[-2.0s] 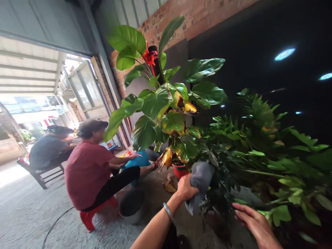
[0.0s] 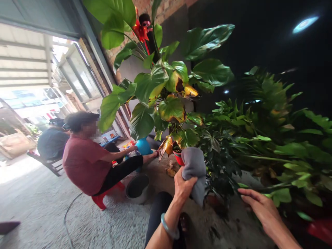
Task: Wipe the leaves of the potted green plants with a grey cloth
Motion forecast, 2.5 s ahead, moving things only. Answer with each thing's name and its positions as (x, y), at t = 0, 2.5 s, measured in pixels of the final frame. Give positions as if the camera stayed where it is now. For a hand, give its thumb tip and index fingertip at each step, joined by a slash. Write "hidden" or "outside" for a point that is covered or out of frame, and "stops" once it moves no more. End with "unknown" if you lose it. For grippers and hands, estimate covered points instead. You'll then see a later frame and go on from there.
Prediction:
left hand: (196, 179)/(192, 176) (216, 184)/(213, 181)

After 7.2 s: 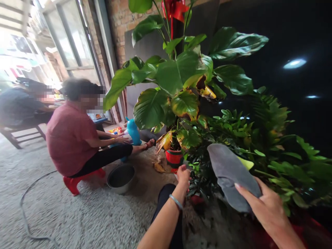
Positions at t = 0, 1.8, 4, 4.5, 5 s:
grey cloth: (232, 177) (219, 203) (241, 212) (237, 218) (238, 214)
left hand: (191, 170)/(187, 165) (203, 167)/(199, 169) (217, 186)/(210, 179) (209, 185)/(208, 184) (209, 184)/(208, 184)
right hand: (237, 183)/(239, 181) (225, 199)/(225, 198) (245, 213)/(247, 212) (247, 220)/(249, 213) (247, 235)/(248, 215)

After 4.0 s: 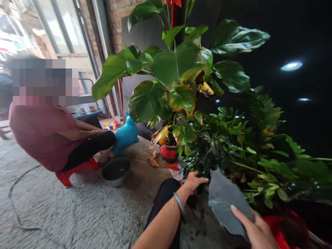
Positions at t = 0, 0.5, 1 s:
grey cloth: (229, 203) (225, 209) (226, 205)
left hand: (208, 180)/(202, 173) (201, 179)/(200, 178) (201, 178)/(200, 178)
right hand: (233, 205)/(234, 204) (233, 211)/(237, 204) (233, 224)/(235, 207)

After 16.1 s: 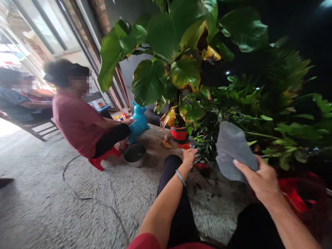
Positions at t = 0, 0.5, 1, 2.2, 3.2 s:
grey cloth: (234, 152) (258, 157) (294, 163) (259, 170) (279, 164)
left hand: (200, 149)/(196, 154) (204, 153)/(200, 157) (204, 151)/(200, 155) (201, 152)/(198, 156) (208, 155)/(206, 158)

